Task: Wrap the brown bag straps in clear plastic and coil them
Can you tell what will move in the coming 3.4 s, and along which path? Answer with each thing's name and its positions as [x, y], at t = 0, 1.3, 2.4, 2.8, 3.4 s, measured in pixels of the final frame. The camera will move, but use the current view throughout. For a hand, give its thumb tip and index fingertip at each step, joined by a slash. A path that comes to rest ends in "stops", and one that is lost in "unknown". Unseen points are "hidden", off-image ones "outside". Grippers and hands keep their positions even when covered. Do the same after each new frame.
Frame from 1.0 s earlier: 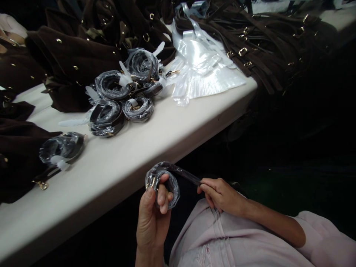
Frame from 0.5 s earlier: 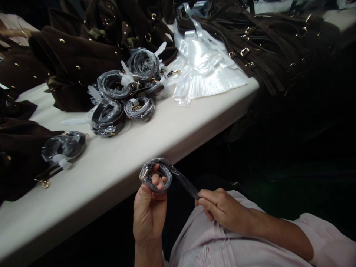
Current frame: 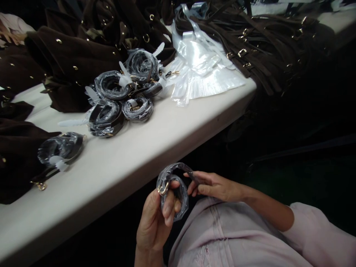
plastic-wrapped brown strap: [172, 188] [202, 189] [195, 195] [182, 182] [164, 174]
left hand: [159, 189]/[173, 184] [191, 191]/[199, 192] [182, 194]/[194, 203] [170, 185]/[181, 190] [173, 180]/[167, 176]
right hand: [197, 190]/[184, 179] [192, 185]/[188, 178] [197, 174]/[191, 182] [192, 171]/[183, 165] [185, 198]/[189, 209]

